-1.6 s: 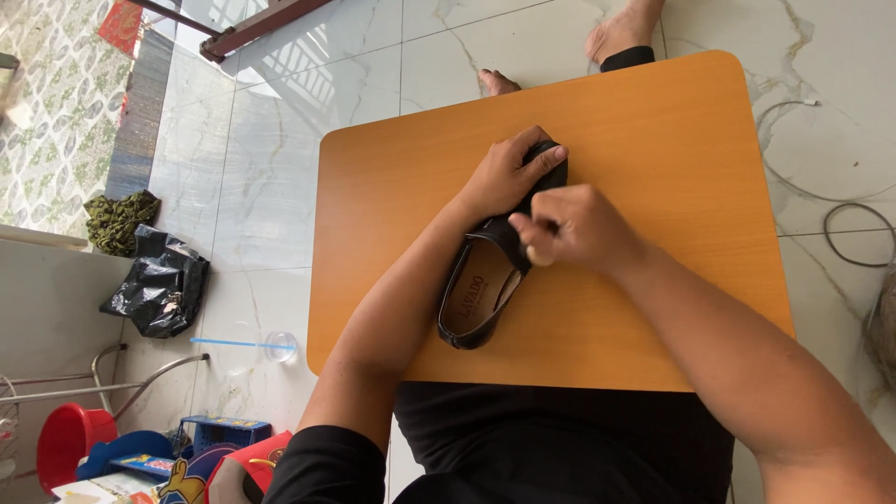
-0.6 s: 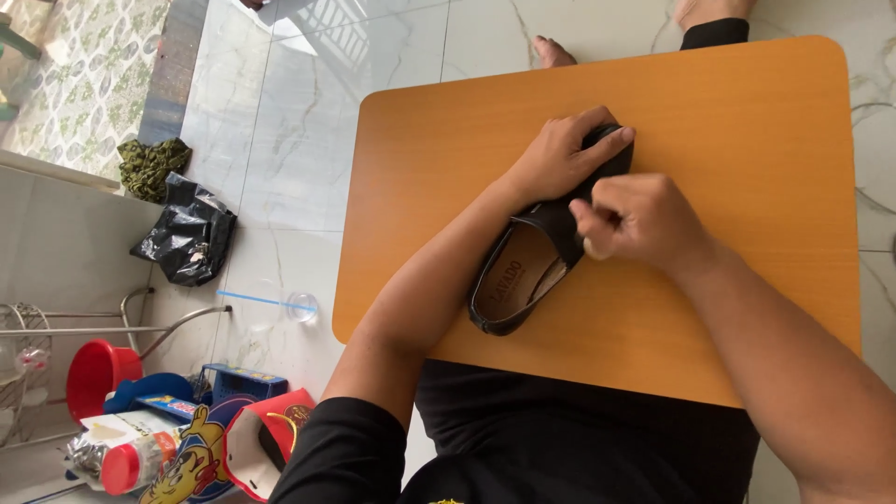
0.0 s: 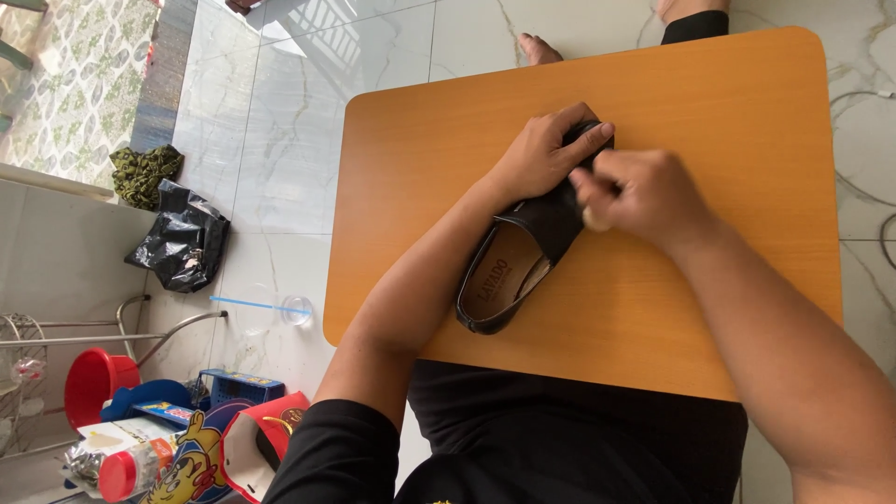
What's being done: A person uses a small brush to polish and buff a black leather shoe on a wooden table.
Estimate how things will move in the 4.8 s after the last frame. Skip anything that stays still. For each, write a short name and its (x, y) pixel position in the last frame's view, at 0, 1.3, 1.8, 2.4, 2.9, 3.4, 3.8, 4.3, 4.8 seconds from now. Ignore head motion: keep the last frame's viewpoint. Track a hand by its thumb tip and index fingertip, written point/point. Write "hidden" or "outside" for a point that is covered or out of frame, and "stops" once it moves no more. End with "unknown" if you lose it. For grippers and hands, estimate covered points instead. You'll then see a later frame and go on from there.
small wooden shoe brush: (596, 216) (616, 188) (613, 189) (610, 187) (607, 188) (606, 193) (599, 202) (594, 201) (605, 186)
right hand: (577, 176)/(616, 199) (598, 147)/(633, 173) (595, 150)/(632, 177) (592, 149)/(630, 174) (589, 148)/(625, 175) (587, 155)/(625, 179) (582, 162)/(618, 185) (577, 160)/(613, 187) (591, 147)/(626, 178)

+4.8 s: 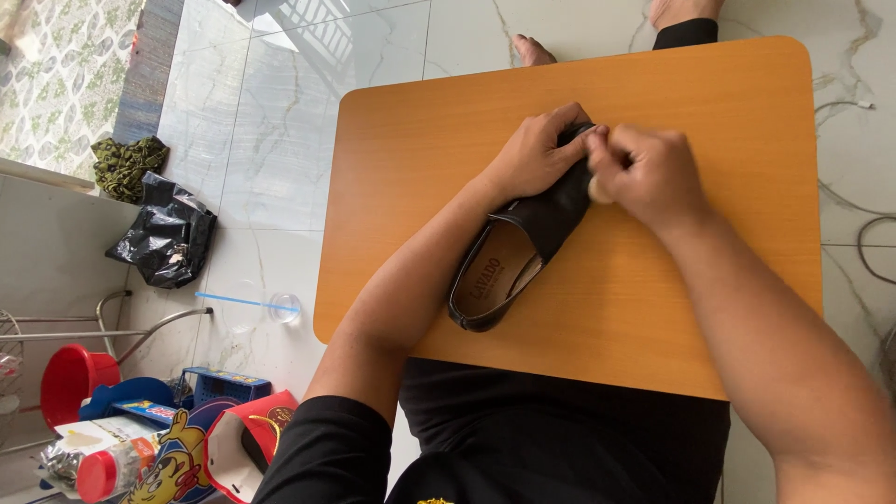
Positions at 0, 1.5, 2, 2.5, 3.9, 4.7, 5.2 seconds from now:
left hand: (603, 129)/(588, 140) (546, 424)/(509, 412) outside (588, 492)/(568, 435) (556, 503)/(594, 487) (629, 462)/(598, 454) unknown
right hand: (589, 149)/(622, 179) (602, 133)/(622, 155) (603, 131)/(619, 158) (601, 140)/(623, 164) (602, 138)/(624, 164) (598, 137)/(613, 161) (603, 141)/(625, 168)

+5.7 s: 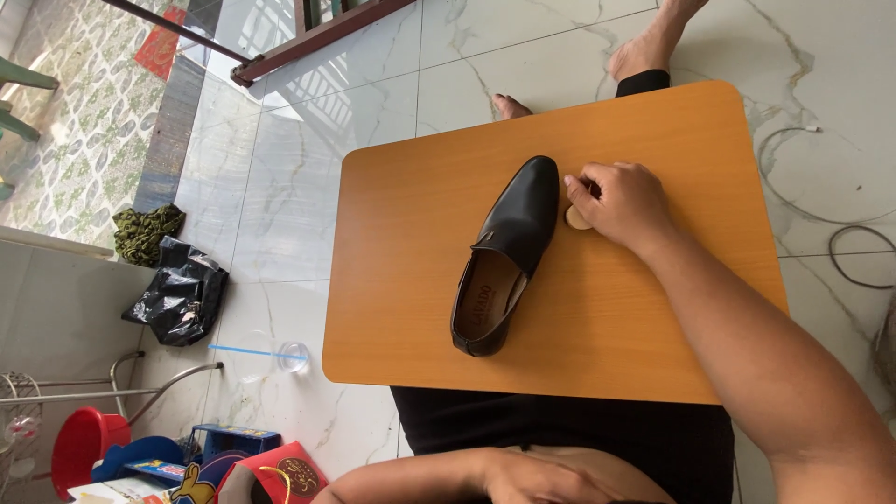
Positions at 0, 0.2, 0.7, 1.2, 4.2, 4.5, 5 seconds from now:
small wooden shoe brush: (580, 217) (581, 217) (578, 218) (581, 217) (590, 217) (590, 217) (567, 180)
right hand: (567, 180)/(590, 200) (567, 178)/(584, 195) (567, 180)/(590, 199) (567, 183)/(588, 199) (692, 382)/(705, 373) (660, 340)/(675, 334) (556, 187)/(577, 168)

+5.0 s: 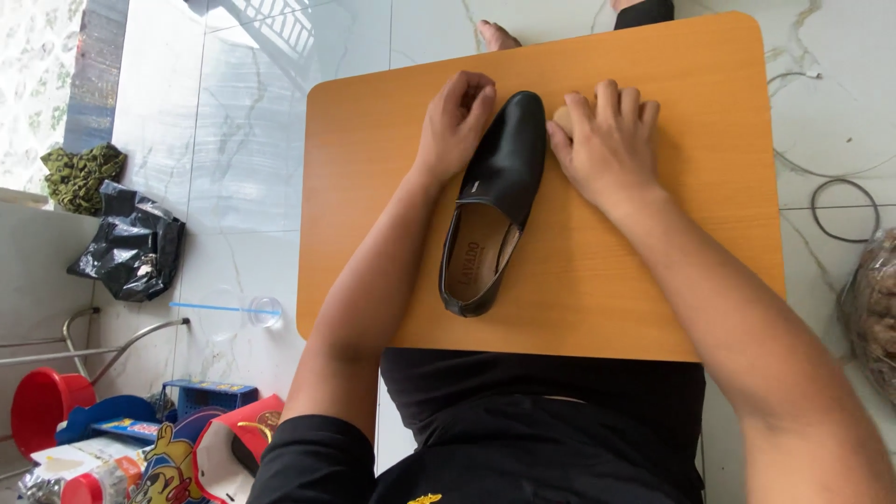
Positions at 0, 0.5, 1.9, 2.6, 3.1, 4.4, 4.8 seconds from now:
small wooden shoe brush: (564, 119) (576, 109) (573, 110) (539, 98) (526, 118) (499, 193) (519, 168)
left hand: (488, 91)/(491, 95) (499, 99)/(500, 109) (497, 100)/(499, 111) (514, 112)/(504, 119) (510, 112)/(500, 122) (512, 113)/(506, 119) (513, 113)/(507, 118)
right hand: (551, 126)/(575, 105) (557, 109)/(577, 95) (559, 124)/(576, 94) (535, 113)/(542, 66) (527, 127)/(518, 89) (493, 205)/(485, 179) (511, 175)/(511, 152)

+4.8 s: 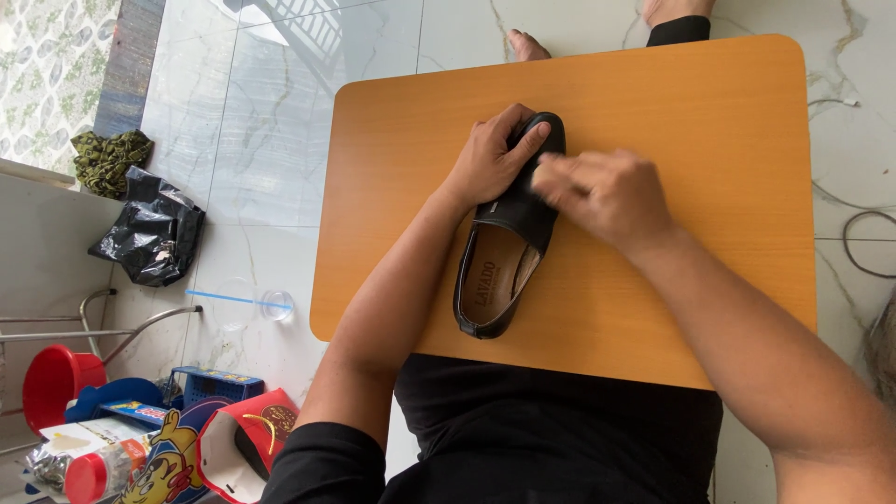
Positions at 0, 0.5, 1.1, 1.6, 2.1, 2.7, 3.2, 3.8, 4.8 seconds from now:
black leather shoe: (510, 225) (509, 227) (508, 228) (509, 229) (507, 225) (511, 227) (510, 227) (515, 218) (513, 153)
small wooden shoe brush: (549, 182) (528, 198) (505, 210) (495, 227) (503, 250) (551, 175) (563, 172) (546, 189) (634, 111)
left hand: (545, 126)/(538, 131) (545, 126)/(538, 132) (546, 128)/(539, 131) (544, 129)/(539, 130) (547, 128)/(542, 131) (546, 130)/(541, 134) (545, 129)/(539, 133) (538, 129)/(534, 131) (534, 130)/(513, 111)
right hand: (540, 188)/(541, 165) (519, 216)/(514, 187) (508, 214)/(497, 201) (495, 229)/(481, 205) (489, 288)/(514, 253) (559, 160)/(577, 151) (566, 153)/(583, 172) (550, 185)/(546, 167) (637, 116)/(640, 91)

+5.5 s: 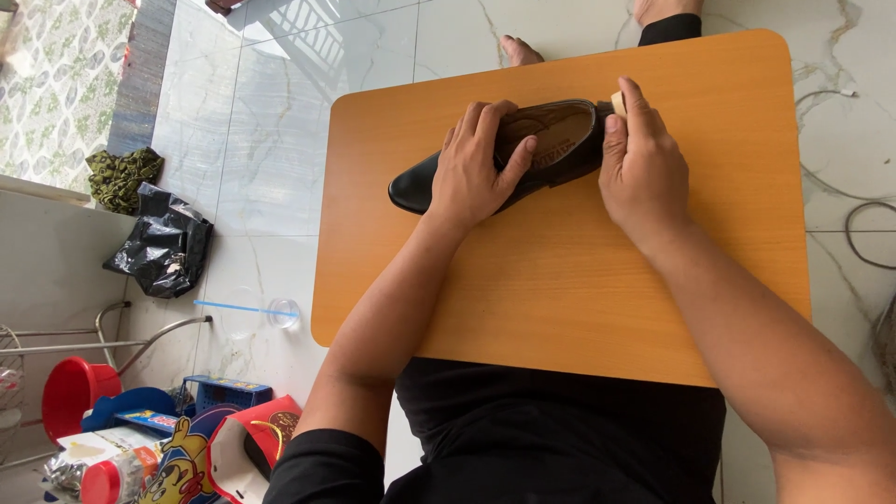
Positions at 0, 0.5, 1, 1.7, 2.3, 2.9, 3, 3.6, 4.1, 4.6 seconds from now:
black leather shoe: (503, 160) (503, 157) (499, 157) (502, 157) (514, 245) (512, 256) stops
small wooden shoe brush: (615, 108) (614, 109) (603, 107) (605, 105) (566, 129) (564, 135) (551, 143) (560, 140) stops
left hand: (530, 139)/(512, 113) (522, 132)/(506, 107) (525, 131)/(502, 106) (534, 138)/(505, 103) (508, 166)/(513, 161) (530, 168)/(544, 142) (528, 167)/(541, 145) (535, 166)/(549, 151) stops
right hand: (616, 118)/(625, 80) (610, 123)/(626, 90) (604, 121)/(613, 77) (609, 121)/(615, 82) (569, 144)/(569, 102) (562, 142)/(557, 118) (554, 149)/(549, 127) (565, 138)/(554, 129) (564, 135)/(547, 126) (567, 140)/(558, 134)

